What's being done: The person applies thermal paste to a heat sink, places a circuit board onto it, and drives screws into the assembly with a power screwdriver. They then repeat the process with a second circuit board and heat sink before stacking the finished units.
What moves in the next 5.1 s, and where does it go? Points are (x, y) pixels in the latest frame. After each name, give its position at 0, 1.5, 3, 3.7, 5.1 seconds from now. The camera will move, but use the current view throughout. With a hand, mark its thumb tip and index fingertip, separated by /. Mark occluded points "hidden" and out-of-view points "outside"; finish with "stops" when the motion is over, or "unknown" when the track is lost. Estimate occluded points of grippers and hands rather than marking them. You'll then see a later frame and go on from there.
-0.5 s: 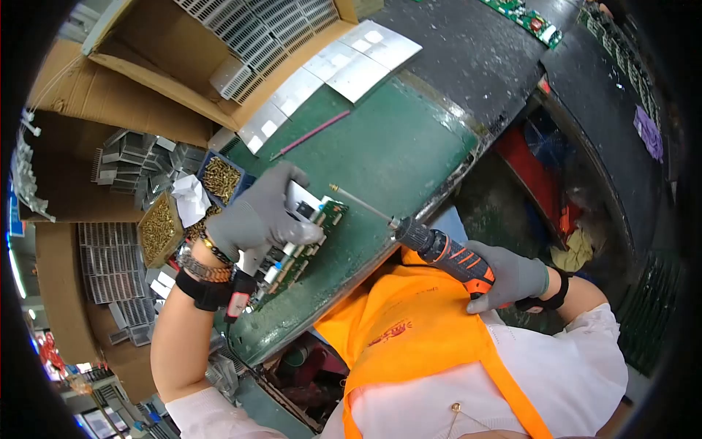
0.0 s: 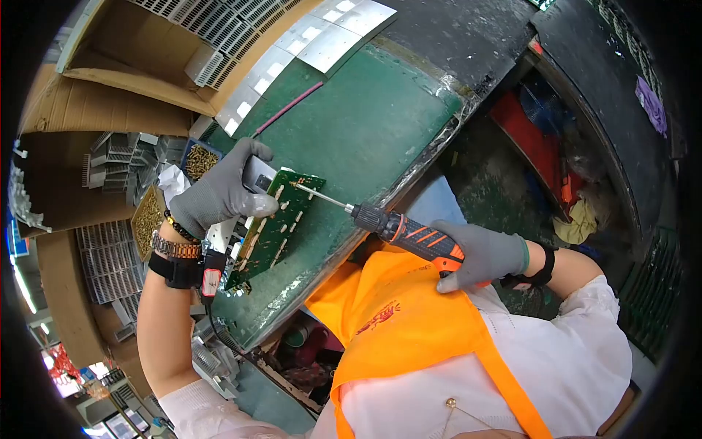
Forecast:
orange and black power screwdriver: (415, 236) (409, 260) (289, 173) (274, 196) (394, 244)
green circuit board with aluminum heat sinks: (270, 228) (275, 230) (242, 234) (242, 234) (274, 230)
left hand: (280, 210)/(268, 160) (285, 210)/(270, 160) (197, 213)/(198, 208) (142, 197)/(151, 179) (266, 226)/(241, 146)
right hand: (442, 288)/(423, 241) (438, 318)/(417, 282) (319, 252)/(285, 180) (324, 259)/(287, 187) (429, 310)/(399, 236)

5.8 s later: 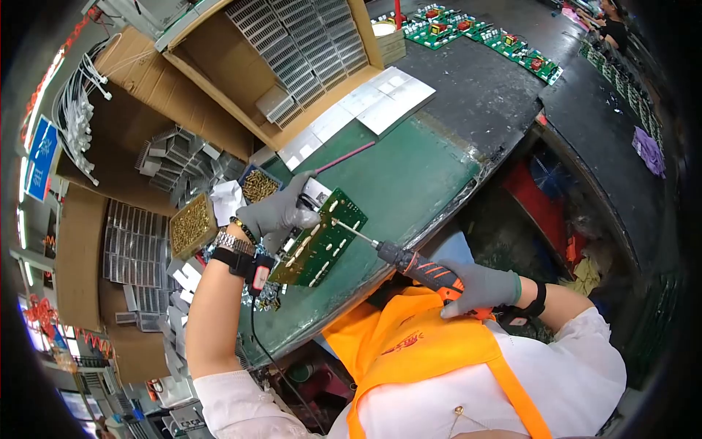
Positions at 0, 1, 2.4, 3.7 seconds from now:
orange and black power screwdriver: (423, 271) (430, 271) (449, 139) (449, 139)
green circuit board with aluminum heat sinks: (316, 237) (316, 240) (321, 242) (326, 266)
thin pink stick tool: (346, 157) (346, 157) (332, 163) (385, 195)
left hand: (320, 224)/(311, 174) (323, 224)/(315, 175) (323, 288)/(272, 242) (329, 295)/(275, 257)
right hand: (443, 317)/(429, 280) (450, 313)/(435, 290) (365, 155)/(361, 150) (321, 231)/(337, 246)

